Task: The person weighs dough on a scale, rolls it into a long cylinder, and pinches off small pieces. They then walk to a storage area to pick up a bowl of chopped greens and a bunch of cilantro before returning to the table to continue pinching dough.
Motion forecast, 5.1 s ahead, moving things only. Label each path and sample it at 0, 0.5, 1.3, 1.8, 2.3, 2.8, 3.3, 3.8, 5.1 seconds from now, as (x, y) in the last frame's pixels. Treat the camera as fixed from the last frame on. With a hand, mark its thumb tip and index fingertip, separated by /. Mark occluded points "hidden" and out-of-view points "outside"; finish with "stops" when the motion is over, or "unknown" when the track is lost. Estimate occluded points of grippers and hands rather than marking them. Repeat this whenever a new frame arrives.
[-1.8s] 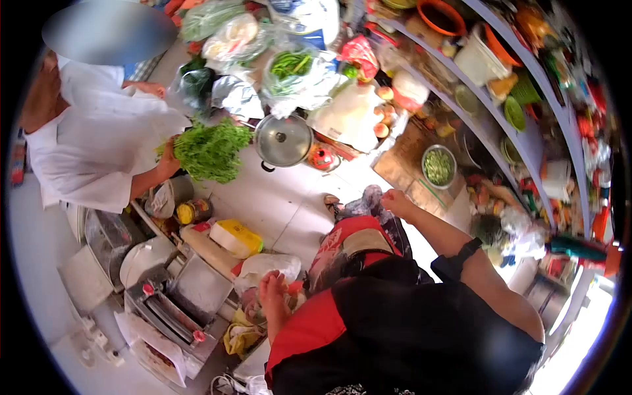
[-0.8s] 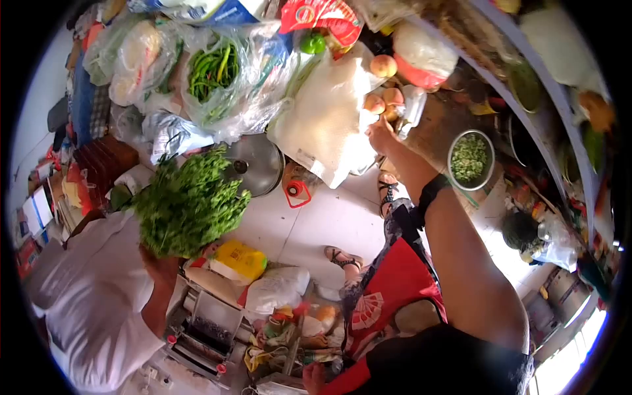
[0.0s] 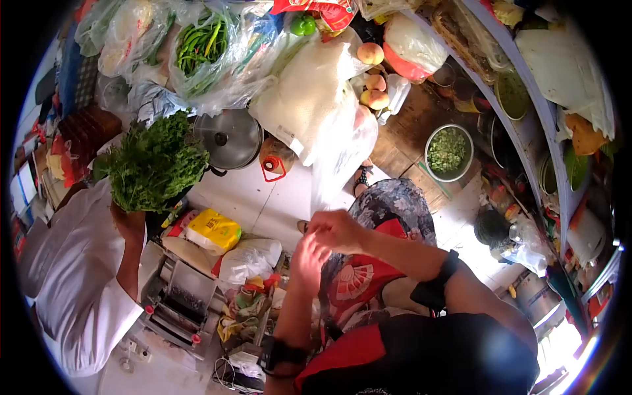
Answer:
clear plastic bag: (341, 163) (303, 239) (263, 279) (278, 265) (338, 235) (289, 256) (322, 225) (338, 230) (317, 175)
bunch of cilantro: (156, 166) (156, 166) (156, 166) (156, 166) (156, 166) (156, 166) (156, 166) (301, 223) (311, 186)
left hand: (303, 241)/(315, 232) (266, 283)/(273, 270) (215, 326)/(216, 328) (239, 331)/(247, 333) (228, 307)/(227, 308) (203, 317)/(207, 311) (201, 319)/(206, 310) (203, 331)/(205, 312) (219, 292)/(231, 297)
right hand: (318, 234)/(316, 230) (351, 189)/(345, 191) (312, 301)/(315, 265) (290, 279)/(313, 241) (286, 272)/(297, 259) (291, 321)/(265, 286) (290, 334)/(276, 311) (291, 300)/(289, 295) (290, 219)/(293, 225)

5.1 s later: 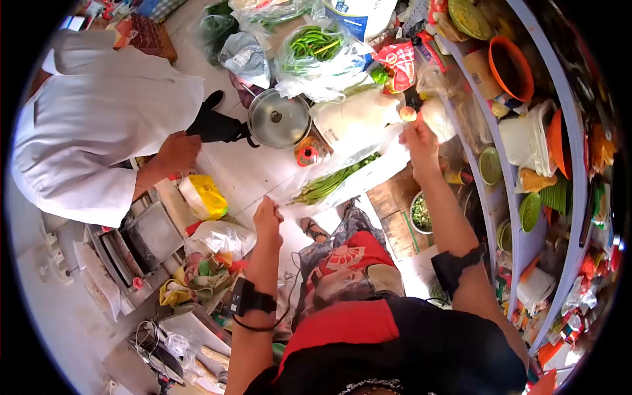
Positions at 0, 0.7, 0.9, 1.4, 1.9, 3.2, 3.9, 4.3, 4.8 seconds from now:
clear plastic bag: (346, 173) (352, 97) (352, 97) (352, 97) (352, 97) (352, 97) (352, 97) hidden hidden
bunch of cilantro: (338, 179) (350, 99) (350, 99) (350, 99) (350, 99) (350, 99) (350, 99) hidden hidden
left hand: (266, 196)/(274, 205) (295, 218)/(297, 219) (284, 246)/(286, 247) (257, 275)/(259, 271) (245, 302)/(247, 299) (308, 344)/(310, 340) (289, 379)/(290, 375) (275, 390)/(275, 386) (259, 388)/(263, 390)
right hand: (407, 127)/(405, 132) (381, 144)/(382, 139) (377, 196)/(379, 193) (354, 238)/(358, 229) (333, 275)/(339, 263) (347, 263)/(347, 252) (290, 362)/(286, 358) (246, 379)/(242, 374) (230, 385)/(228, 383)

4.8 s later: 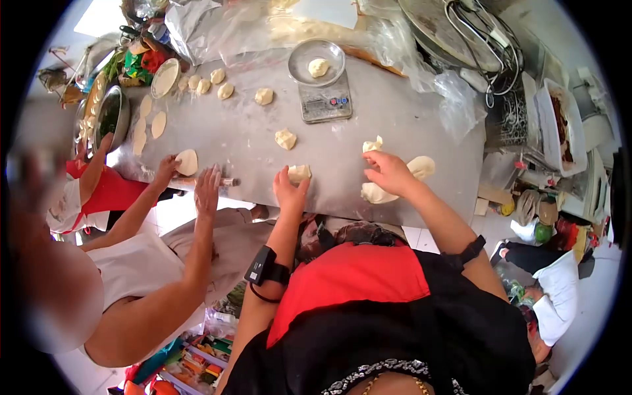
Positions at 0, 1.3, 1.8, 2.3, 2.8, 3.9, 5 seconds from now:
digital scale with steel dish: (321, 82) (321, 82) (321, 82) (321, 82) (321, 82) (321, 80) (339, 101)
small dough ball: (318, 67) (303, 61) (323, 119) (298, 114) (191, 94) stops
ragged dough lump: (372, 147) (371, 150) (338, 141) (341, 135) (345, 157) (347, 134) (370, 196)
left hand: (305, 180)/(286, 167) (294, 55)/(302, 51) (329, 119)/(332, 110) (294, 105)/(304, 101) (197, 94)/(197, 98) (296, 90)/(306, 97) (336, 78)/(329, 74)
right hand: (369, 174)/(366, 158) (365, 142)/(377, 138) (330, 125)/(339, 116) (337, 123)/(340, 112) (339, 142)/(344, 135) (344, 118)/(357, 107) (372, 185)/(377, 178)

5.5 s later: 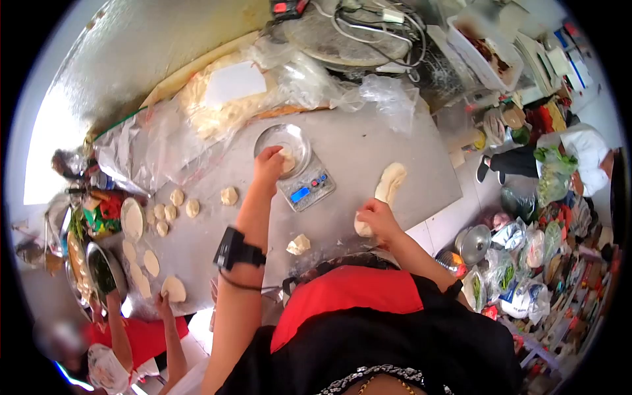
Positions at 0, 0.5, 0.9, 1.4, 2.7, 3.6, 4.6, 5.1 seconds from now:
long dough log: (384, 195) (399, 205) (399, 205) (398, 206) (385, 201) (381, 194) (378, 201) (387, 203)
small dough ball: (285, 161) (319, 188) (301, 196) hidden hidden hidden hidden hidden
small dough ball: (298, 244) (298, 244) (298, 244) (298, 244) (298, 244) (298, 244) (323, 197) (277, 141)
left hand: (282, 155)/(284, 150) (331, 191)/(333, 174) (308, 191)/(308, 181) (185, 213)/(186, 206) (250, 166)/(255, 161) (264, 167)/(264, 165) (333, 199)/(325, 179) (261, 166)/(260, 162)
right hand: (357, 215)/(356, 212) (336, 199)/(331, 207) (366, 223)/(354, 225) (382, 214)/(378, 218) (376, 214)/(372, 212) (362, 196)/(360, 199) (340, 199)/(339, 209) (384, 214)/(378, 217)

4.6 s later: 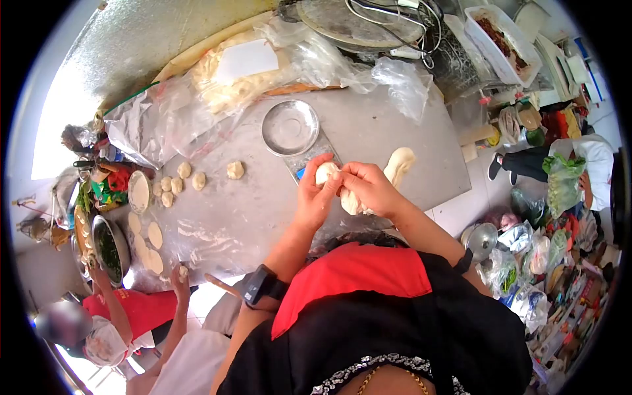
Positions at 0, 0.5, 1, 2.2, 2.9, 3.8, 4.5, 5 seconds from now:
long dough log: (383, 182) (394, 187) (391, 190) (384, 186) (395, 170) hidden (384, 154) (384, 154)
small dough ball: (327, 174) (284, 115) (284, 115) hidden hidden hidden hidden hidden
left hand: (335, 175)/(329, 154) (266, 139)/(266, 136) (265, 153)/(265, 149) (195, 186)/(180, 185) (392, 214)/(379, 197) (412, 182)/(406, 174) (416, 160)/(407, 139) (421, 186)/(413, 153)
right hand: (342, 175)/(341, 185) (387, 194)/(380, 198) (380, 196)/(380, 204) (392, 153)/(389, 151) (366, 122)/(363, 105) (398, 199)/(395, 179) (414, 148)/(393, 153) (402, 158)/(380, 164)

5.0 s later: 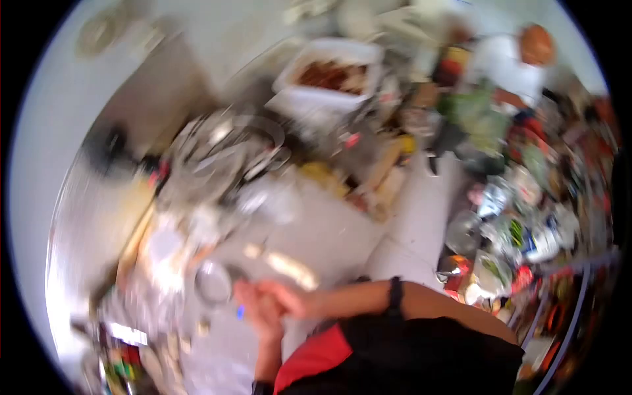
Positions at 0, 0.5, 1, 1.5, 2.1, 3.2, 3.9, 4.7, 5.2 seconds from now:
small dough ball: hidden (271, 316) (201, 290) (201, 290) (201, 290) (201, 290) (201, 290) (205, 293) (224, 308)
left hand: (274, 302)/(255, 283) (274, 319)/(261, 308) (194, 312)/(196, 309) (215, 334)/(216, 331) (200, 296)/(191, 293) (190, 302)/(196, 298) (202, 309)/(202, 307) (212, 294)/(205, 286) (230, 309)/(224, 298)
right hand: (261, 285)/(250, 298) (269, 302)/(265, 307) (260, 281)/(259, 283) (258, 288)/(255, 289) (262, 280)/(261, 282) (241, 295)/(241, 294) (250, 297)/(252, 298) (243, 286)/(242, 286) (234, 299)/(234, 297)

